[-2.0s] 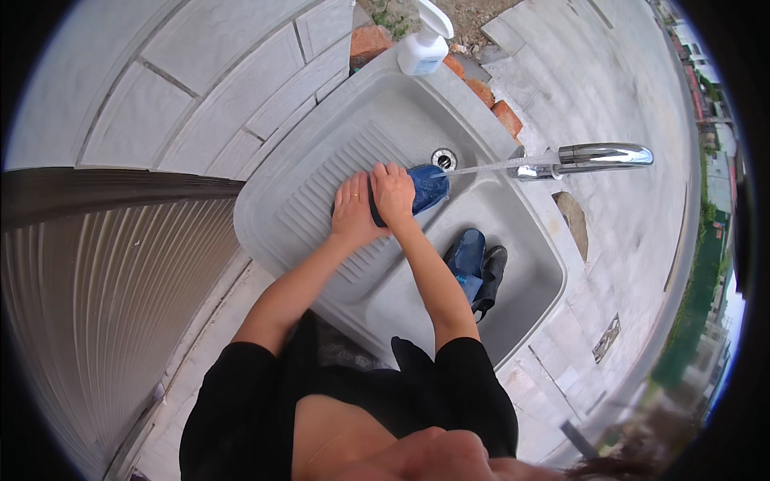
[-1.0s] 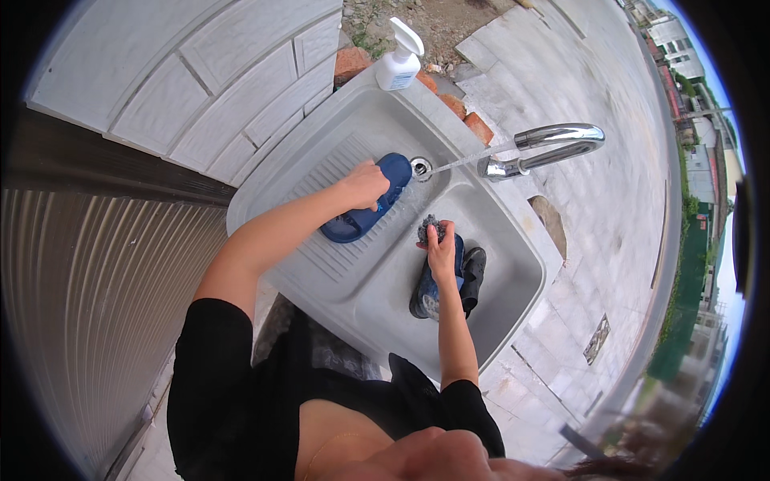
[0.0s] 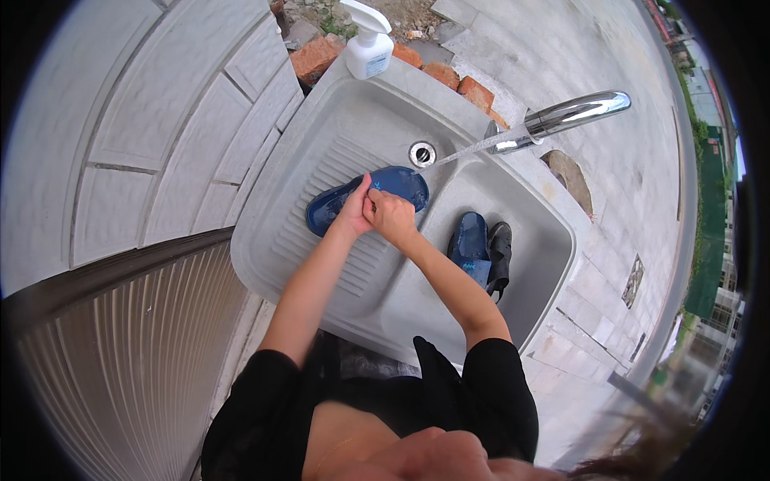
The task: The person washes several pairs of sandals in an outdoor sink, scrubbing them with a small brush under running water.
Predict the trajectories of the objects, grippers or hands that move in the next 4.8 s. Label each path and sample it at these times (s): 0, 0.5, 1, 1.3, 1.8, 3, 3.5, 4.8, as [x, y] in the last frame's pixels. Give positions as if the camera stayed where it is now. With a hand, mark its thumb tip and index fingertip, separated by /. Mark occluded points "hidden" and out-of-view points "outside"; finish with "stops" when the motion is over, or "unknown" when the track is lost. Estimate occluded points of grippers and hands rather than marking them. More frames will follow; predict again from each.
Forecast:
blue slide sandal: [367, 196] [378, 198] [380, 202] [378, 202] [378, 203] [381, 198] [385, 197] [378, 202]
left hand: [362, 173]/[391, 179] [374, 171]/[405, 180] [373, 174]/[404, 182] [373, 175]/[404, 185] [369, 174]/[399, 184] [388, 192]/[391, 198] [391, 191]/[396, 193] [389, 208]/[381, 173]
right hand: [368, 201]/[377, 202] [408, 202]/[416, 203] [432, 189]/[440, 191] [398, 206]/[406, 206] [438, 211]/[433, 205] [439, 200]/[444, 200] [444, 193]/[449, 194] [412, 157]/[417, 162]

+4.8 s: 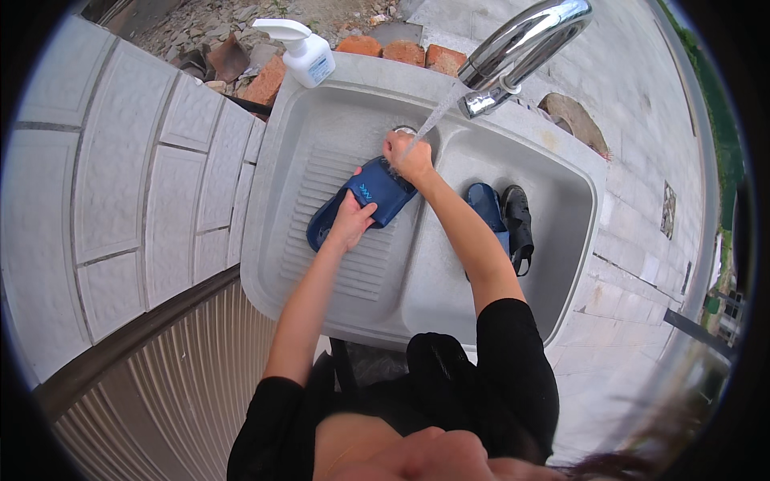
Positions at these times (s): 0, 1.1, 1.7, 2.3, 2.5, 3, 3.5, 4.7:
blue slide sandal: [365, 200] [363, 191] [356, 198] [371, 205] [367, 205] [372, 196] [369, 186] [376, 180]
steel wool scrubber: hidden hidden [344, 217] [352, 232] [358, 230] [373, 223] [388, 216] [384, 223]
left hand: [376, 203]/[359, 170] [365, 197]/[370, 186] [331, 247]/[306, 217] [363, 246]/[329, 211] [368, 244]/[334, 209] [382, 248]/[352, 226] [348, 173]/[349, 158] [352, 157]/[354, 140]
right hand: [385, 144]/[392, 146] [375, 211]/[380, 208] [349, 229]/[347, 208] [349, 230]/[349, 221] [364, 210]/[362, 199] [373, 195]/[369, 186] [389, 225]/[392, 204] [389, 224]/[382, 217]

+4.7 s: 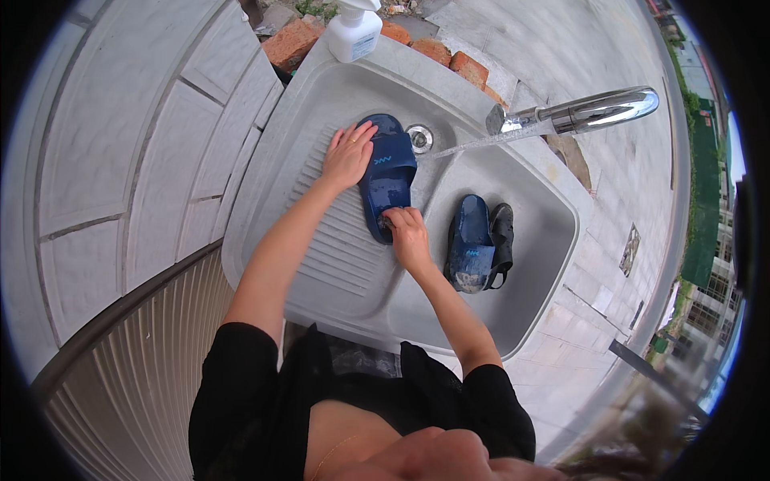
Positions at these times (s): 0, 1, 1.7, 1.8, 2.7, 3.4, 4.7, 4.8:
steel wool scrubber: [387, 221] [393, 226] [400, 204] [396, 185] [397, 205] [397, 207] [439, 239] [437, 238]
left hand: [369, 147]/[374, 130] [364, 145]/[370, 127] [372, 147]/[377, 129] [377, 148]/[383, 128] [371, 150]/[377, 130] [369, 147]/[372, 127] [381, 195]/[350, 172] [383, 188]/[366, 175]
right hand: [392, 223]/[387, 215] [397, 230]/[394, 219] [396, 214]/[396, 201] [391, 184]/[397, 170] [400, 212]/[398, 195] [401, 217]/[399, 207] [435, 247]/[444, 233] [433, 245]/[443, 230]

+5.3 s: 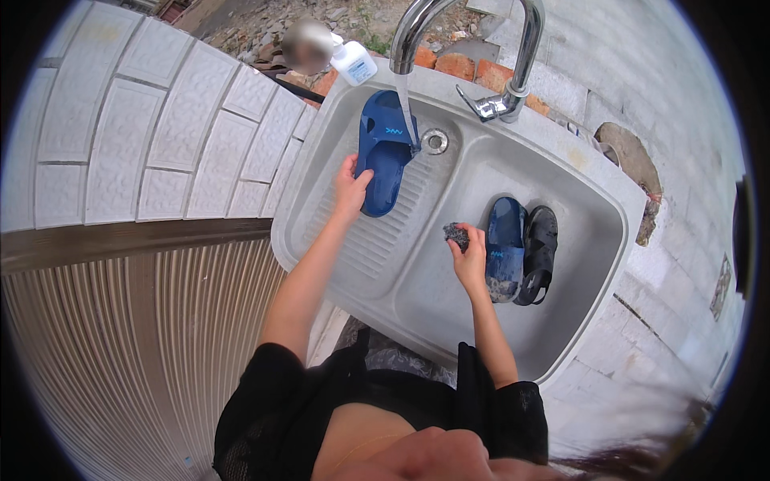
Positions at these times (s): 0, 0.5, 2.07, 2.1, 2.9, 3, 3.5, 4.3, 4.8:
blue slide sandal: [385, 153] [392, 181] [418, 161] [415, 161] [406, 156] [402, 160] [415, 159] [405, 172] [407, 168]
steel wool scrubber: [456, 236] [440, 216] hidden hidden hidden [398, 180] [402, 182] stops
left hand: [371, 170]/[366, 155] [387, 200]/[381, 190] [420, 235]/[423, 214] [420, 235]/[424, 214] [415, 228]/[419, 211] [409, 227]/[413, 211] [419, 230]/[425, 211] [406, 243]/[410, 230] [408, 242]/[414, 230]
right hand: [452, 241]/[460, 226] [434, 223]/[442, 207] [428, 172]/[421, 162] [427, 174]/[421, 162] [420, 169]/[417, 167] [401, 185]/[401, 183] [431, 160]/[432, 164] [411, 201]/[403, 180] [418, 186]/[418, 179]

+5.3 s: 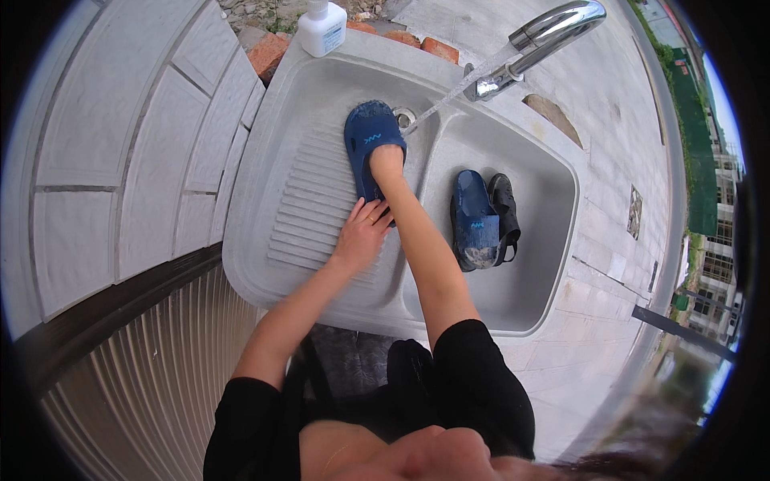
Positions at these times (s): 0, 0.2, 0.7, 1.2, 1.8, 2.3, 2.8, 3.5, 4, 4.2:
blue slide sandal: [374, 149] [372, 153] [390, 157] [384, 151] [379, 154] [378, 153] [354, 172] [297, 206] [303, 209] [306, 206]
blue slide sandal with muddy toe: [474, 220] [474, 220] [474, 220] [474, 220] [474, 220] [474, 220] [470, 215] [365, 142] [396, 153] [391, 148]
steel wool scrubber: [376, 168] [374, 168] hidden hidden [381, 183] [377, 185] [302, 208] stops
left hand: [389, 230]/[395, 212] [384, 229]/[389, 213] [396, 239]/[404, 221] [392, 233]/[398, 220] [390, 231]/[394, 219] [384, 234]/[391, 220] [367, 244]/[375, 221] [311, 285]/[307, 269] stops
right hand: [377, 161]/[371, 155] [383, 173]/[374, 164] [382, 167]/[383, 168] [371, 161]/[372, 158] [386, 188]/[383, 186] [377, 200]/[384, 180] [480, 227]/[483, 218] [393, 140]/[401, 132] [409, 148]/[417, 154] [397, 138]/[405, 143]

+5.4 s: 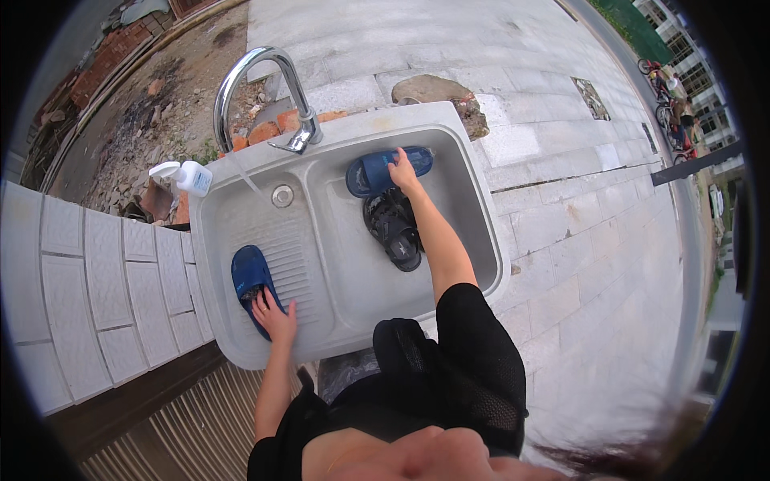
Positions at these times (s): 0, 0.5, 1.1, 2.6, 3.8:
black strapped sandal: [392, 231] [398, 223] [276, 193] [377, 254] [377, 254]
black strapped sandal: [408, 216] [408, 216] [408, 216] [410, 220] [293, 186]
right hand: [387, 165]/[395, 151] [396, 220]/[395, 220] [277, 196]/[276, 191] [416, 208]/[414, 209] [315, 172]/[312, 170]

